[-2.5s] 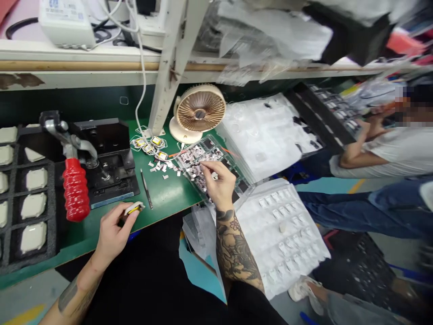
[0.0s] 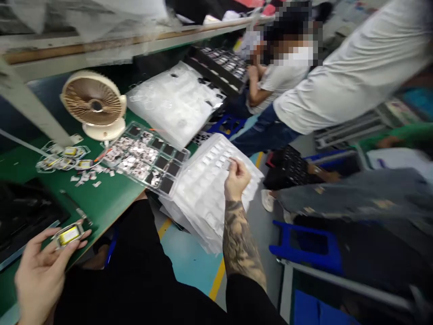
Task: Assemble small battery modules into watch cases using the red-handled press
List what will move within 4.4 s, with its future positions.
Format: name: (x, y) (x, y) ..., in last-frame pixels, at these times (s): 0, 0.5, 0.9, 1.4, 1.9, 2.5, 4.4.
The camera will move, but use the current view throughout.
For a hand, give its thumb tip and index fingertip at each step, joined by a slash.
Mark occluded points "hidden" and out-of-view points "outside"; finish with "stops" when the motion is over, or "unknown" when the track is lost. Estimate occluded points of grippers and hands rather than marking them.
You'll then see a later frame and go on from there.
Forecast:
watch case with yellow battery: (70, 235) (50, 261) (22, 270) (19, 261) (32, 251) (22, 271) outside
white watch back cover: (232, 162) (30, 247) (6, 254) (17, 258) (30, 249) (20, 269) outside
left hand: (80, 238)/(65, 226) (63, 265)/(62, 244) (37, 272)/(34, 250) (28, 263)/(35, 239) (32, 259)/(40, 243) (40, 265)/(31, 259) unknown
right hand: (231, 164)/(227, 159) (39, 243)/(42, 242) (19, 258)/(13, 250) (41, 254)/(14, 257) (40, 242)/(36, 245) unknown

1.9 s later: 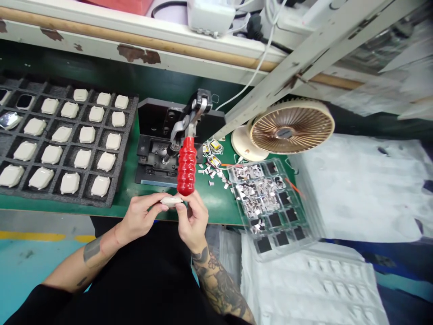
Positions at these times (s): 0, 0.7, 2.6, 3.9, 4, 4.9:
red-handled press lever: (187, 166) (260, 128) (193, 170) stops
black tweezers: (190, 183) (190, 183) (190, 183) hidden hidden (221, 212)
watch case with yellow battery: (172, 202) (155, 204) (142, 175) hidden hidden hidden
watch case with yellow battery: (8, 120) (8, 120) (8, 120) hidden hidden (171, 193)
white watch back cover: (172, 200) (155, 202) (141, 173) hidden hidden hidden
left hand: (165, 204)/(172, 198) (164, 212)/(157, 199) (26, 176)/(20, 161) unknown
right hand: (177, 201)/(171, 198) (229, 176)/(210, 98) unknown

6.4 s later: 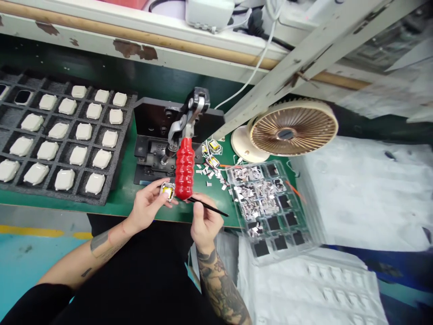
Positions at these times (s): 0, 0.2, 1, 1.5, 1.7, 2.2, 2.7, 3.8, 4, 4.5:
black tweezers: (206, 206) (212, 206) (238, 159) (189, 186) stops
watch case with yellow battery: (167, 190) (167, 190) (176, 196) (181, 196) (184, 198) (182, 199) (180, 202) (189, 208) (202, 220) (209, 225)
left hand: (168, 192)/(171, 180) (167, 189)/(170, 179) (169, 193)/(171, 184) (171, 198)/(169, 182) (172, 198)/(168, 188) (173, 201)/(172, 195) (179, 206)/(178, 207) (175, 206)/(172, 186) (177, 206)/(179, 190) (182, 214)/(181, 194)
right hand: (198, 204)/(193, 198) (213, 204)/(205, 200) (231, 164)/(224, 168) (191, 200)/(194, 187) (242, 184)/(234, 173) (257, 176)/(249, 174) (183, 200)/(181, 200) (259, 259)/(269, 253) (308, 297)/(307, 287) (352, 295)/(345, 282)

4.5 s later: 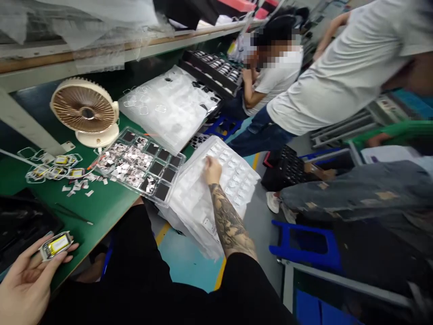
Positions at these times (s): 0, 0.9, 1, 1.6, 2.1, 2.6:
watch case with yellow battery: (57, 246) (23, 263) (25, 261) (4, 272) (9, 272) outside
white watch back cover: (208, 160) (20, 260) (23, 259) (3, 271) (8, 272) outside
left hand: (65, 250)/(54, 233) (14, 271)/(23, 248) (17, 270)/(25, 248) (9, 279)/(10, 260) (7, 277)/(12, 257) (2, 286)/outside
right hand: (210, 162)/(206, 158) (37, 255)/(22, 246) (34, 255)/(24, 252) (16, 264)/outside outside (11, 249)/outside

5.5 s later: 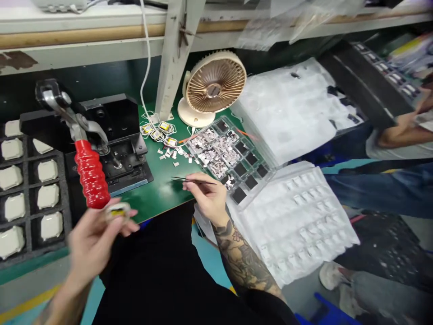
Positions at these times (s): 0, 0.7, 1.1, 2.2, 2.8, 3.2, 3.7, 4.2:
black tweezers: (194, 181) (184, 196) (193, 193) (199, 137) (173, 176) stops
watch case with yellow battery: (118, 212) (150, 197) (143, 199) (146, 192) (151, 197) (153, 197) (154, 196) (161, 200)
left hand: (114, 225)/(110, 204) (156, 197)/(155, 187) (154, 197)/(153, 186) (149, 193)/(147, 182) (154, 199)/(148, 190) (156, 202)/(151, 192) (156, 200)/(151, 191) (163, 203)/(166, 199)
right hand: (185, 182)/(183, 179) (167, 196)/(166, 193) (178, 193)/(178, 189) (180, 141)/(178, 139) (212, 168)/(208, 162) (231, 152)/(228, 151) (232, 151)/(226, 152) (217, 176)/(219, 171)

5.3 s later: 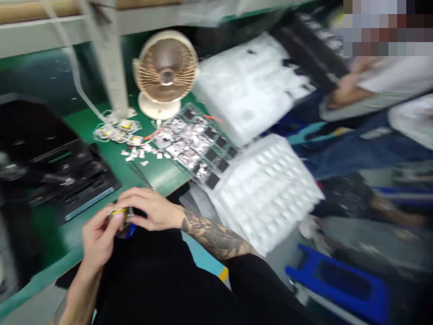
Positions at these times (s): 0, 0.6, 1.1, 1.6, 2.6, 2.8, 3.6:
red-handled press lever: (76, 188) (76, 188) (76, 188) (76, 188) outside outside outside
watch case with yellow battery: hidden hidden hidden hidden (63, 172) (63, 172) (100, 200)
watch case with yellow battery: (120, 213) (117, 206) (114, 201) (102, 213) (95, 211) (86, 220) (79, 188)
white watch back cover: hidden hidden hidden hidden (62, 171) (62, 171) (99, 200)
white watch back cover: hidden hidden (246, 217) (101, 212) (95, 210) (85, 219) (78, 187)
right hand: (126, 221)/(116, 208) (258, 209)/(255, 207) (249, 218)/(243, 209) (111, 213)/(93, 213) unknown

